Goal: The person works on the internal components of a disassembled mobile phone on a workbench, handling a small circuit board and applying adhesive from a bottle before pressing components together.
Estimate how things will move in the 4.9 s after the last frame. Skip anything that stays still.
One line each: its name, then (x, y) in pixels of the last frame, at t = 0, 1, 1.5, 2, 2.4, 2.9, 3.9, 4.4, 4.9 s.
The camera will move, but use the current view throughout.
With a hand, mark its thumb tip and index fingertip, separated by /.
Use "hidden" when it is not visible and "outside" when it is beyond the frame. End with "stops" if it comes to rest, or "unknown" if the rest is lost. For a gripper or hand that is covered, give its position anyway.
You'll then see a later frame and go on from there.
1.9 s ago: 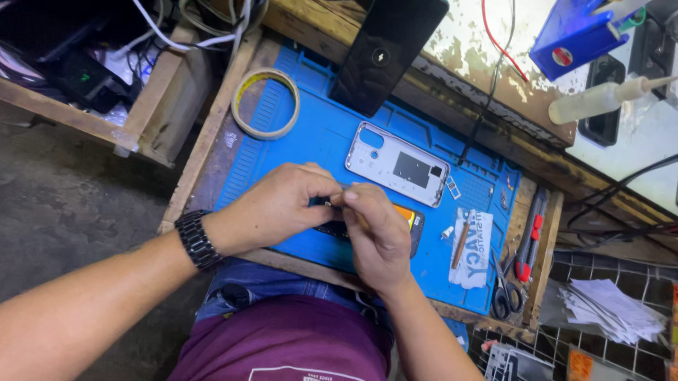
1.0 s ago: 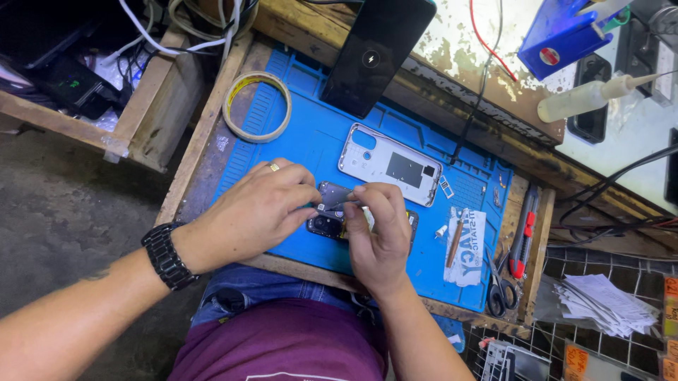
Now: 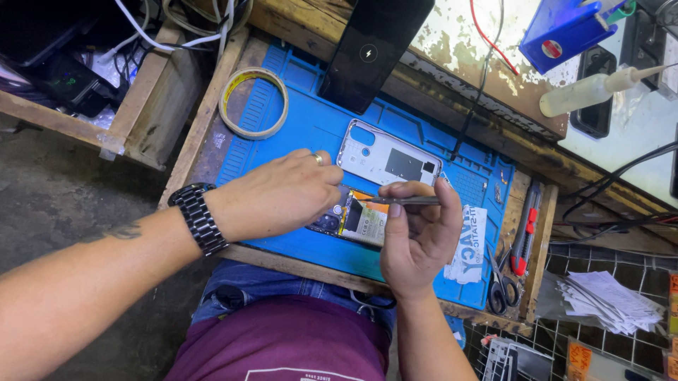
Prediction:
small metal precision screwdriver: (405, 200) (358, 221) (358, 219) hidden hidden hidden hidden (350, 215) (369, 215)
left hand: (323, 209)/(317, 206) (326, 210)/(323, 204) (324, 209)/(318, 204) (380, 173)/(370, 171) (381, 178)/(388, 182) (365, 229)/(354, 205) (323, 225)/(326, 207) (327, 218)/(338, 199) (334, 221)/(339, 209)
right hand: (392, 208)/(438, 179) (356, 230)/(374, 217) (362, 223)/(370, 214) (356, 225)/(383, 227) (364, 226)/(388, 225) (356, 225)/(373, 214) (361, 224)/(379, 217) (365, 231)/(357, 210) (368, 225)/(385, 191)

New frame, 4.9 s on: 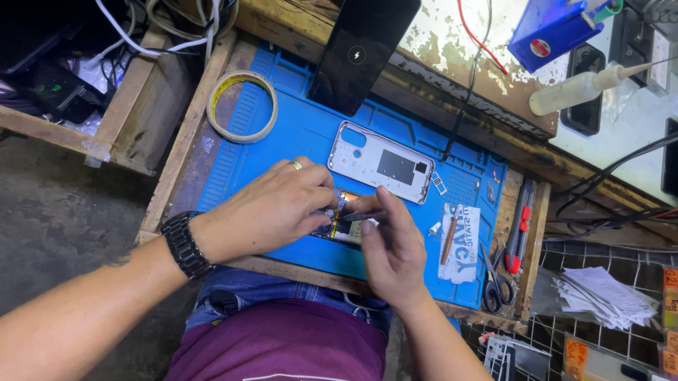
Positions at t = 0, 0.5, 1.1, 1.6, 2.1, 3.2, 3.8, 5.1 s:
small metal precision screwdriver: (362, 216) (390, 221) (405, 229) (445, 228) (403, 232) hidden hidden hidden
left hand: (327, 223)/(332, 210) (335, 224)/(329, 221) (334, 226)/(330, 222) (381, 179)/(372, 182) (360, 178)/(355, 175) (306, 239)/(307, 236) (308, 237)/(305, 223) (305, 231)/(300, 214)
right hand: (362, 226)/(377, 192) (381, 226)/(412, 202) (396, 234)/(433, 211) (430, 231)/(476, 212) (387, 237)/(430, 213) (309, 241)/(307, 226) (312, 232)/(312, 215) (307, 235)/(300, 219)

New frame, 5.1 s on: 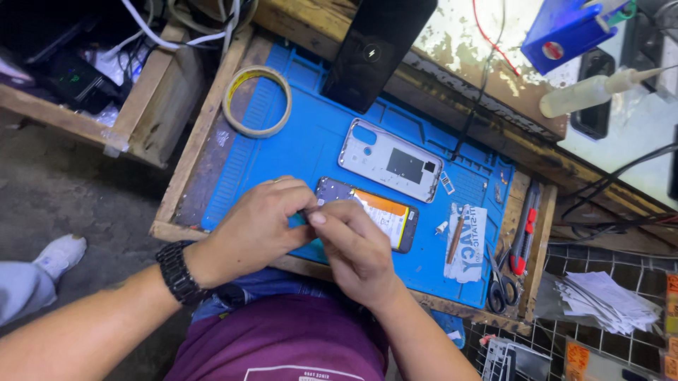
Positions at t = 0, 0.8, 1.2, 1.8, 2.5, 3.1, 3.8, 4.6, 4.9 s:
small metal precision screwdriver: hidden hidden (329, 222) (349, 226) (372, 230) (363, 238) (361, 241) hidden hidden
left hand: (316, 229)/(311, 213) (307, 234)/(311, 225) (308, 236)/(311, 220) (305, 233)/(309, 222) (308, 230)/(304, 227) (346, 185)/(341, 180) (373, 172)/(374, 172) (340, 247)/(326, 237) (339, 239)/(328, 232)
right hand: (318, 233)/(315, 217) (327, 241)/(320, 219) (329, 230)/(333, 206) (325, 242)/(334, 219) (367, 239)/(398, 216) (357, 243)/(380, 222) (357, 246)/(376, 227) (333, 244)/(359, 248) (339, 235)/(364, 232)

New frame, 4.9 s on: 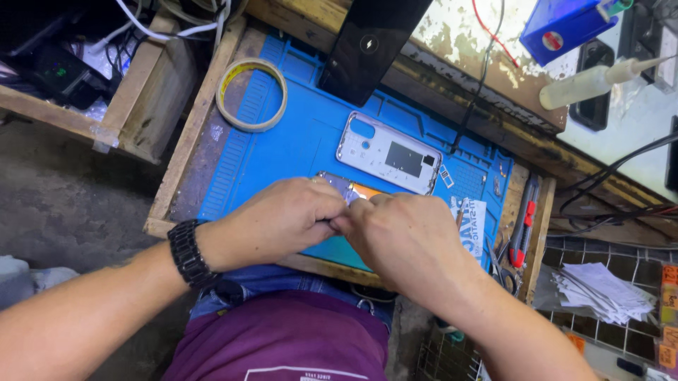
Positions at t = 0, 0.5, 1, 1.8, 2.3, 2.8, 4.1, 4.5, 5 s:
small metal precision screwdriver: hidden hidden hidden hidden hidden (343, 227) (370, 228) stops
left hand: (341, 233)/(329, 225) (342, 234)/(336, 218) (342, 236)/(340, 224) (341, 232)/(337, 214) (335, 242)/(330, 224) (320, 229)/(319, 212) (324, 270)/(333, 251) (311, 274)/(323, 252) (320, 233)/(317, 229)
right hand: (340, 229)/(366, 227) (351, 236)/(366, 230) (345, 235)/(363, 229) (349, 237)/(355, 229) (336, 247)/(347, 231) (337, 238)/(347, 212) (340, 239)/(351, 219) (347, 243)/(359, 218) (361, 237)/(393, 220)

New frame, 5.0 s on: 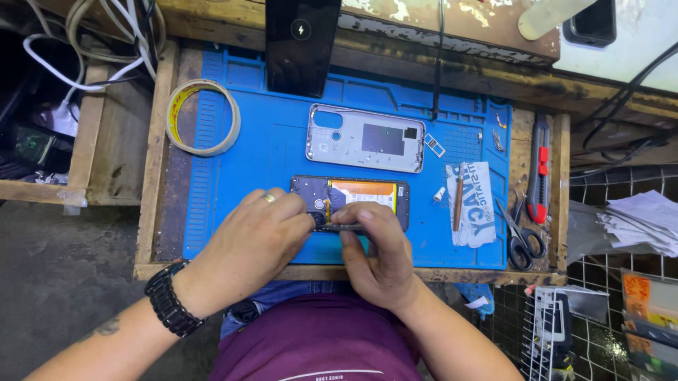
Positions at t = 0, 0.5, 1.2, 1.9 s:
right hand: (346, 233)/(361, 211) (351, 231)/(367, 206) (335, 236)/(328, 222) (337, 234)/(343, 216)

